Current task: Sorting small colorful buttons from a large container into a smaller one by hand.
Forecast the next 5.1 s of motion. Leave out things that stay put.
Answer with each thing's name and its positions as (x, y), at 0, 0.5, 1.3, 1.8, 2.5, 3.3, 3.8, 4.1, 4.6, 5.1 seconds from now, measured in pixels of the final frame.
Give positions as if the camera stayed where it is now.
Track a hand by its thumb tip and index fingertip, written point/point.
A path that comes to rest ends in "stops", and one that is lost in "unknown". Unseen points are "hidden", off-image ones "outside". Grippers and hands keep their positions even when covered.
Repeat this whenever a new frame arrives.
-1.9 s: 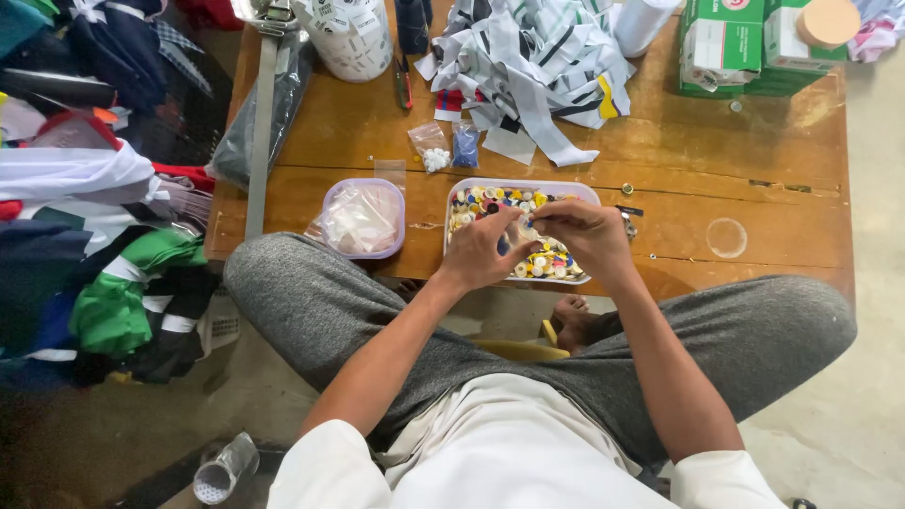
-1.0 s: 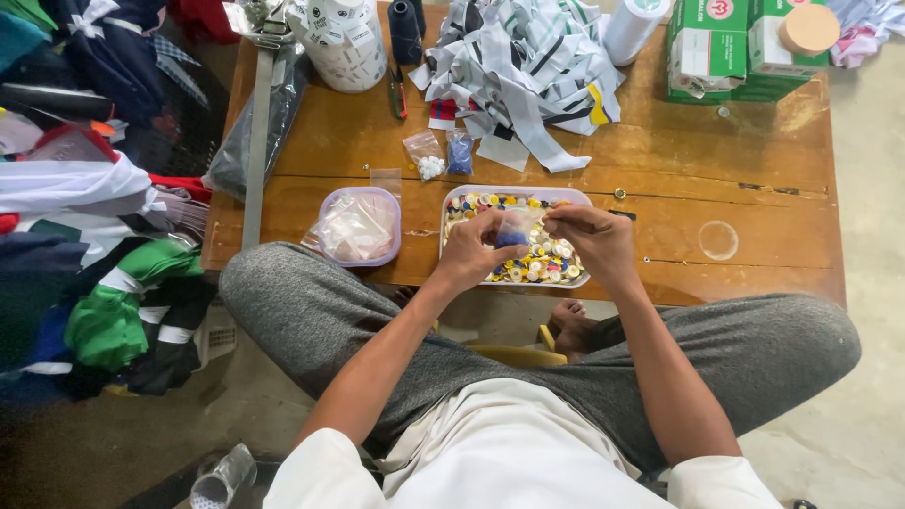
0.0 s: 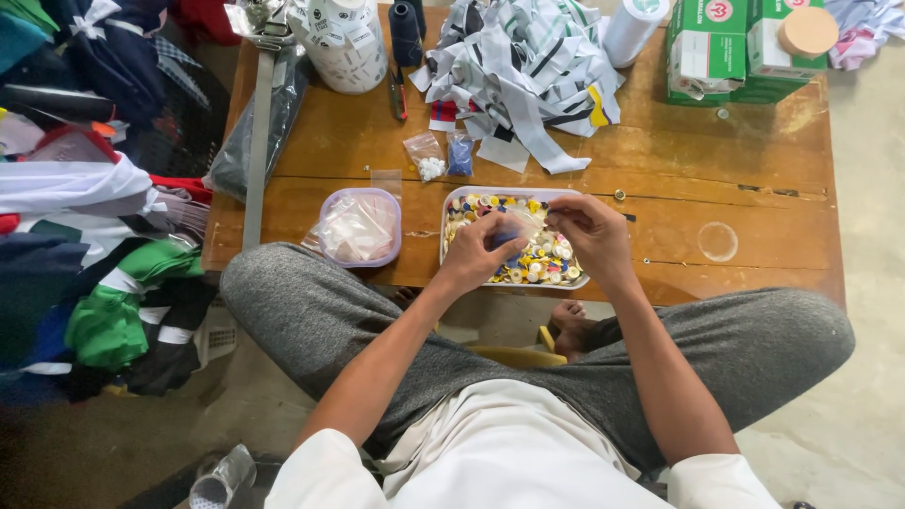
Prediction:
left hand: (527, 245)/(518, 231) (533, 248)/(526, 234) (530, 243)/(525, 229) (534, 258)/(532, 223) (527, 252)/(522, 236) (532, 261)/(519, 251) (530, 251)/(523, 242) (530, 257)/(522, 235) stops
right hand: (553, 218)/(553, 203) (544, 226)/(543, 213) (531, 230)/(532, 221) stops

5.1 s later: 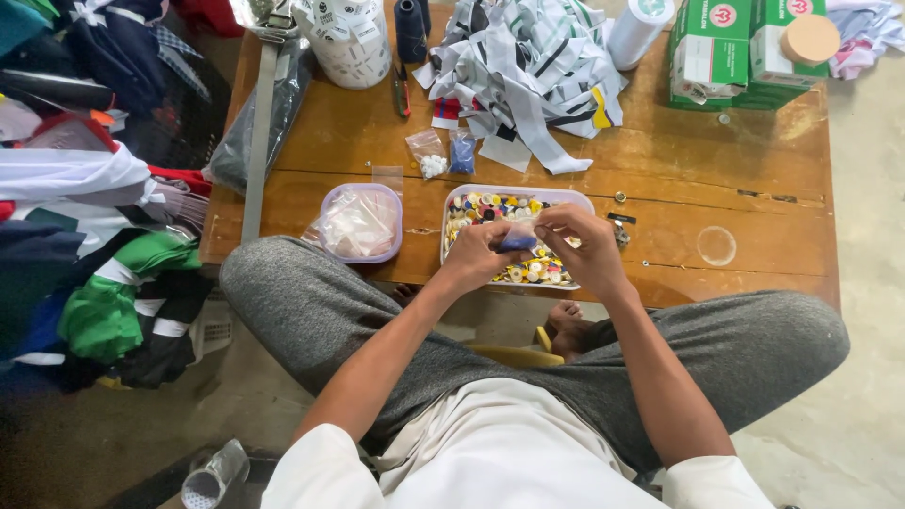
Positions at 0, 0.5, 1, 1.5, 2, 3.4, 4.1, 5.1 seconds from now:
small clear zip bag of blue buttons: (518, 238) (515, 233) (517, 233) (507, 235) (499, 226) (490, 223) (469, 203) (478, 208)
left hand: (534, 258)/(528, 235) (533, 247)/(524, 235) (534, 251)/(531, 231) (537, 251)/(522, 216) (530, 241)/(512, 209) (516, 227)/(500, 202) (492, 200)/(475, 182) (503, 209)/(487, 189)
right hand: (537, 230)/(534, 223) (532, 232)/(530, 224) (533, 229)/(534, 221) (536, 236)/(530, 229) (524, 273)/(533, 251) (546, 230)/(539, 207) (471, 277)/(464, 270) (545, 226)/(534, 213)

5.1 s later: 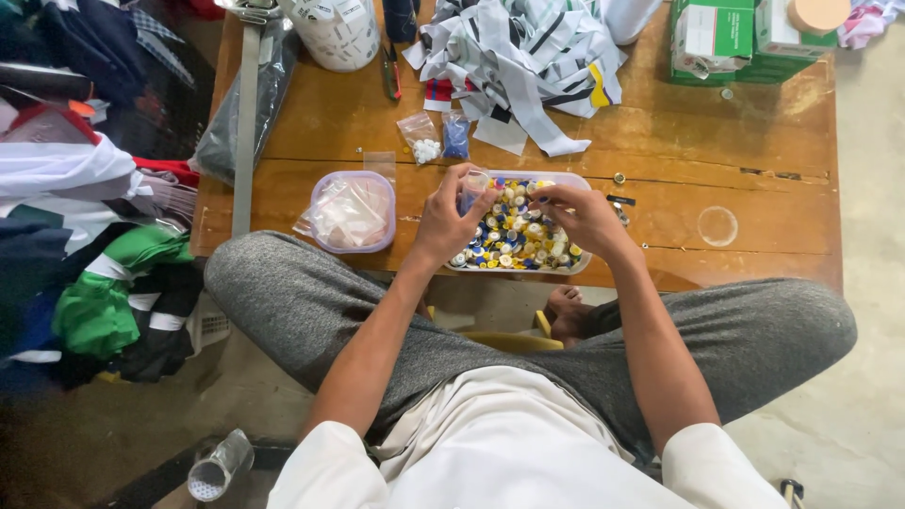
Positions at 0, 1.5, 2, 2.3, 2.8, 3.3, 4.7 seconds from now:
small clear zip bag of blue buttons: (471, 192) (488, 209) (502, 217) (499, 218) (494, 196) (479, 194) (480, 203)
left hand: (497, 193)/(480, 172) (515, 217)/(496, 188) (523, 231)/(507, 205) (521, 230)/(506, 207) (508, 219)/(494, 178) (503, 206)/(484, 188) (506, 210)/(489, 197)
right hand: (541, 210)/(530, 196) (553, 189)/(555, 170) (519, 209)/(522, 198) (541, 191)/(541, 182) (522, 218)/(516, 207) (479, 238)/(480, 228) (522, 215)/(516, 194)

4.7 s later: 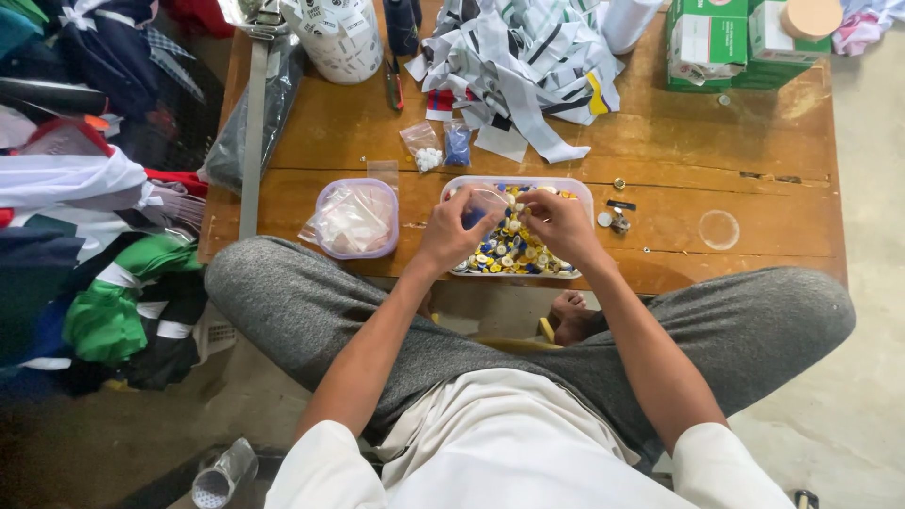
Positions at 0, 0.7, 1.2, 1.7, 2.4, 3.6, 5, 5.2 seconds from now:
small clear zip bag of blue buttons: (481, 208) (496, 215) (502, 222) (488, 195) (457, 181) (467, 192) (480, 208) (482, 208)
left hand: (506, 214)/(490, 202) (514, 224)/(507, 203) (526, 236)/(520, 204) (501, 210)/(496, 187) (473, 188)/(464, 176) (484, 197)/(473, 176) (508, 212)/(483, 215) (509, 215)/(486, 215)
right hand: (523, 220)/(516, 200) (528, 210)/(522, 198) (518, 212)/(517, 200) (505, 228)/(494, 207) (513, 235)/(508, 230) (479, 260)/(472, 245) (551, 244)/(549, 233) (548, 236)/(542, 222)

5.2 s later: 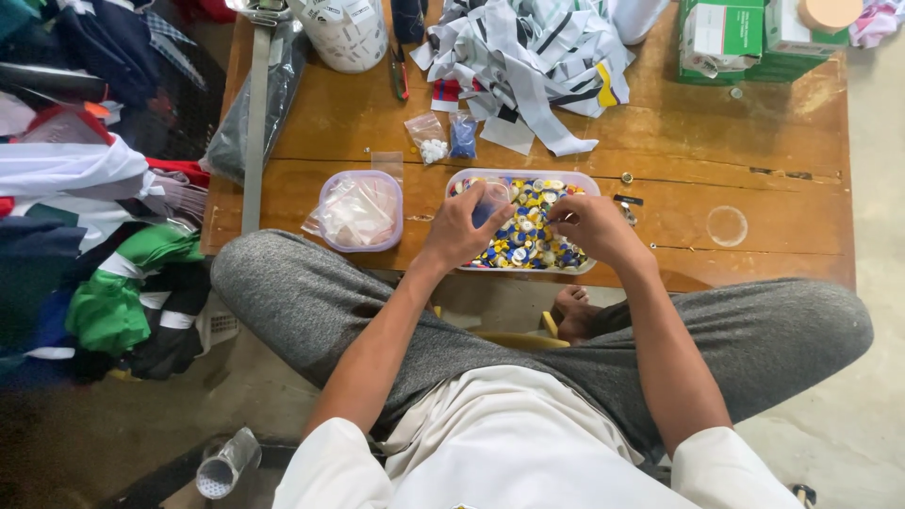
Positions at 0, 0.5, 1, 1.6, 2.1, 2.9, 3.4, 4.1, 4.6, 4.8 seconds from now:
small clear zip bag of blue buttons: (489, 202) (497, 213) (509, 225) (506, 220) (504, 219) (506, 224) (510, 233) (489, 187) stops
left hand: (517, 209)/(493, 208) (522, 220)/(505, 209) (530, 238)/(510, 225) (522, 225)/(511, 223) (521, 223)/(506, 218) (525, 232)/(511, 222) (531, 245)/(517, 235) (503, 212)/(489, 186) (497, 201)/(489, 177) (499, 203)/(492, 174)
right hand: (555, 231)/(549, 216) (557, 209)/(556, 199) (528, 219)/(524, 205) (565, 198)/(557, 186) (553, 231)/(550, 224) (562, 214)/(554, 198) (528, 226)/(523, 212) (516, 249)/(511, 240) (543, 216)/(539, 203) (546, 213)/(542, 201)

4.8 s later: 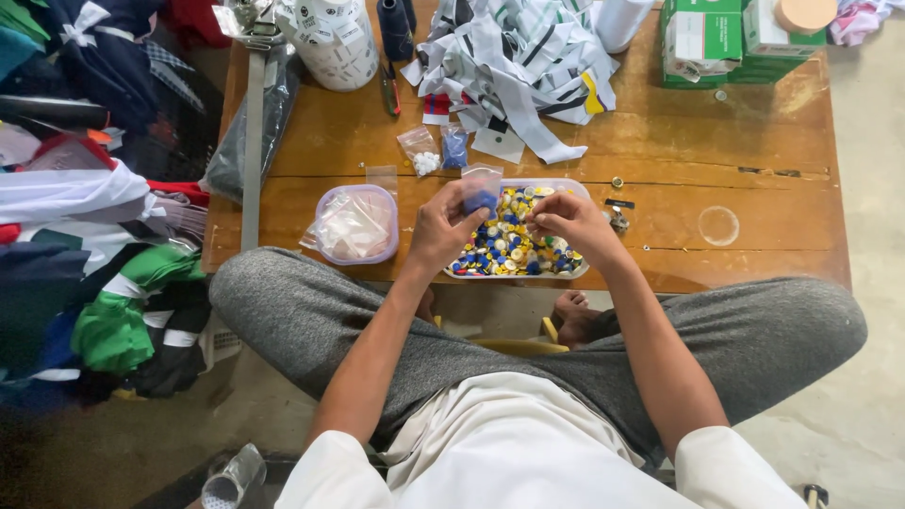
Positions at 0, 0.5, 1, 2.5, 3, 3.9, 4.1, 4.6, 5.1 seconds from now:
small clear zip bag of blue buttons: (481, 192) (486, 194) (476, 192) (497, 236) (485, 213) (485, 201) (479, 199) (496, 234) (494, 230)
left hand: (489, 211)/(482, 183) (500, 220)/(482, 188) (490, 206)/(477, 181) (519, 242)/(512, 225) (499, 209)/(491, 196) (493, 220)/(481, 187) (486, 214)/(480, 190) (518, 248)/(504, 218) (513, 234)/(504, 219)
right hand: (537, 219)/(532, 208) (549, 211)/(536, 197) (530, 229)/(520, 222) (518, 227)/(513, 217) (510, 243)/(498, 229) (542, 219)/(526, 207) (542, 220)/(526, 204) (544, 230)/(522, 207) (538, 229)/(524, 223)

